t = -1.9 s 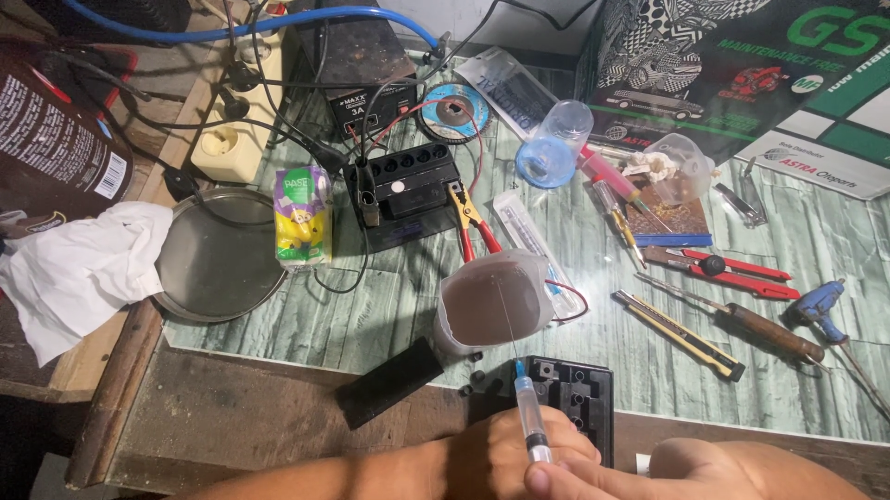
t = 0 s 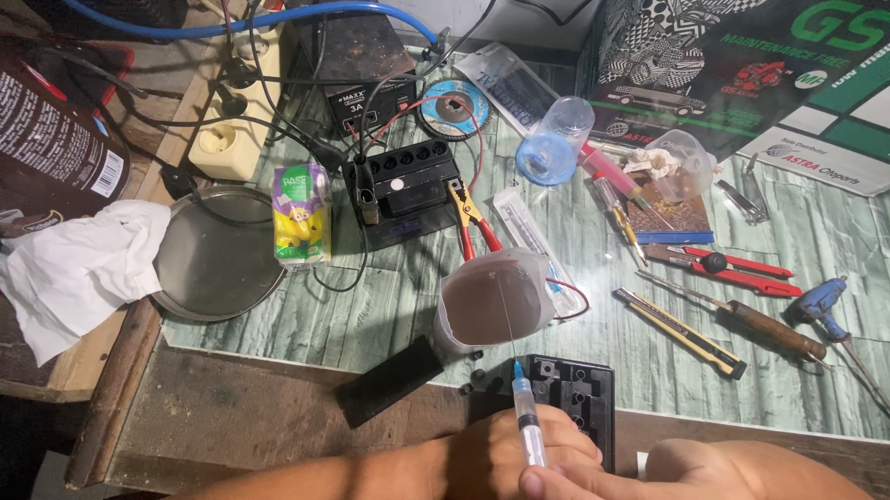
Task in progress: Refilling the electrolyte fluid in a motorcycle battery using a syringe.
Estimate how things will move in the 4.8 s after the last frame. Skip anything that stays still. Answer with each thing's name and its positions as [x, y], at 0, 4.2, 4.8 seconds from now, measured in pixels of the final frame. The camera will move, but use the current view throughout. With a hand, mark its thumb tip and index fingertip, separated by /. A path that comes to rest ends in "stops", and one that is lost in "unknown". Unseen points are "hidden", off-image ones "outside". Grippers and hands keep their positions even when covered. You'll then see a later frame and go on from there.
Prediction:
clear syringe with blue needle hub: [527, 417] [544, 360] [534, 370]
right hand: [607, 461]/[584, 459] [593, 421]/[565, 412] [598, 433]/[560, 412]

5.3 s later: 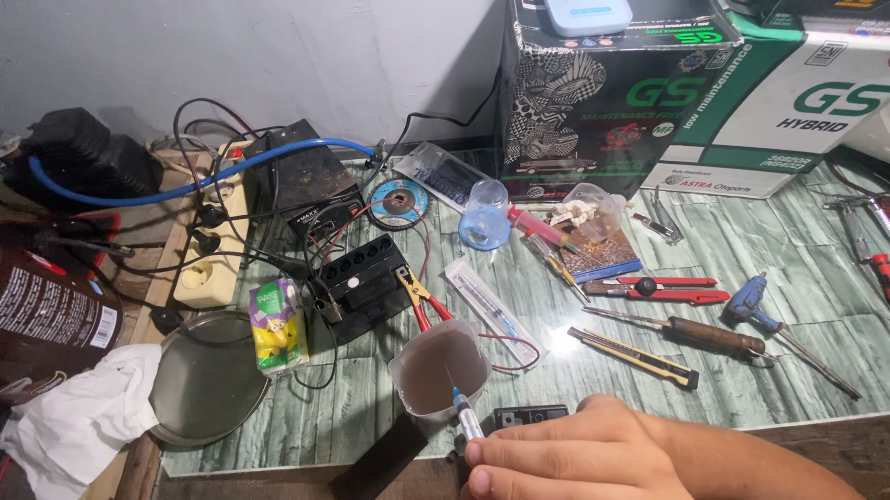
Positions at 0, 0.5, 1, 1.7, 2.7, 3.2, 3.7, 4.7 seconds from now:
clear syringe with blue needle hub: [470, 424] [528, 378] [591, 340] [649, 323] [611, 353] [591, 349] [673, 484] [531, 492]
small black motorcycle battery with yellow label: [530, 421] [530, 421] [530, 421] [519, 449] [517, 433] [518, 436] [521, 454] [515, 449]
right hand: [538, 473]/[496, 458] [524, 414]/[543, 401] [575, 373]/[638, 294] [633, 337]/[650, 302] [584, 338]/[581, 327] [564, 360]/[559, 348] [652, 489]/[646, 456] [491, 489]/[501, 469]

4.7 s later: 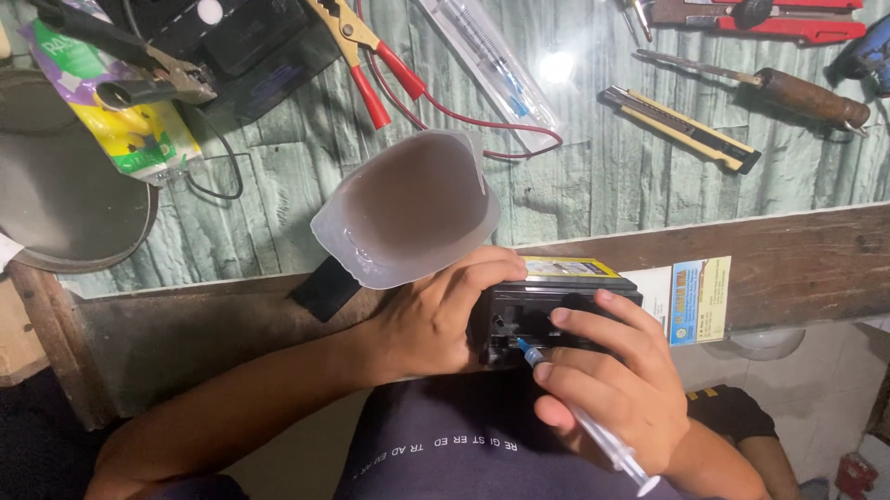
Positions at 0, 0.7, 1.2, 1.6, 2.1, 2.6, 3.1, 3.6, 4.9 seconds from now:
clear syringe with blue needle hub: [587, 419] [554, 401] [557, 394] [565, 397] [580, 343] [584, 351] [576, 332] [565, 336] [577, 329]
small black motorcycle battery with yellow label: [553, 312] [547, 317] [543, 316] [549, 320] [545, 301] [551, 345] [552, 357] [542, 351] [546, 352]
left hand: [523, 338]/[514, 267] [521, 342]/[513, 273] [521, 343]/[514, 276] [521, 344]/[516, 276] [540, 332]/[513, 244] [551, 345]/[510, 267] [549, 338]/[516, 274] [546, 335]/[514, 266] [549, 336]/[516, 263]
right hand: [529, 397]/[542, 368] [493, 376]/[514, 348] [498, 365]/[517, 346] [499, 370]/[518, 350] [531, 341]/[540, 338] [535, 368]/[548, 365] [526, 355]/[541, 347] [527, 349]/[529, 350] [534, 340]/[537, 348]

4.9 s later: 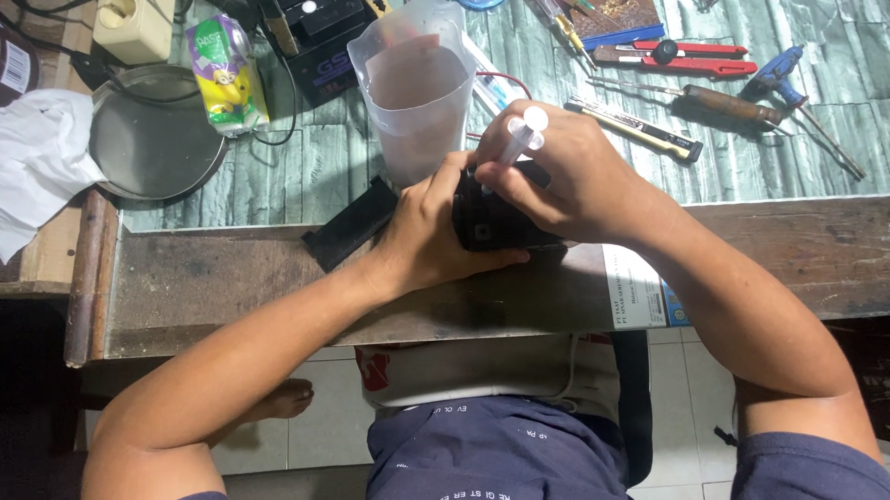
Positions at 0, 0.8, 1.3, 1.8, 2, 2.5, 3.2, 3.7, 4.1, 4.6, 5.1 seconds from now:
clear syringe with blue needle hub: [516, 144] [516, 157] [515, 153] [518, 145] [516, 146] [524, 141] [523, 144] [570, 116] [584, 115] [541, 125] [525, 144]
left hand: [521, 255]/[483, 156] [522, 249]/[470, 124] [519, 252]/[467, 115] [520, 250]/[470, 115] [522, 249]/[472, 114] [521, 251]/[481, 126] [521, 250]/[477, 151] stops
right hand: [490, 171]/[492, 172] [487, 181]/[490, 175] [485, 181]/[491, 175] [489, 175]/[493, 170] [488, 176]/[494, 170] [493, 174]/[500, 169] [488, 174]/[500, 168] [530, 132]/[534, 154] [544, 121]/[542, 144] [503, 149]/[516, 154] [500, 161]/[515, 162]

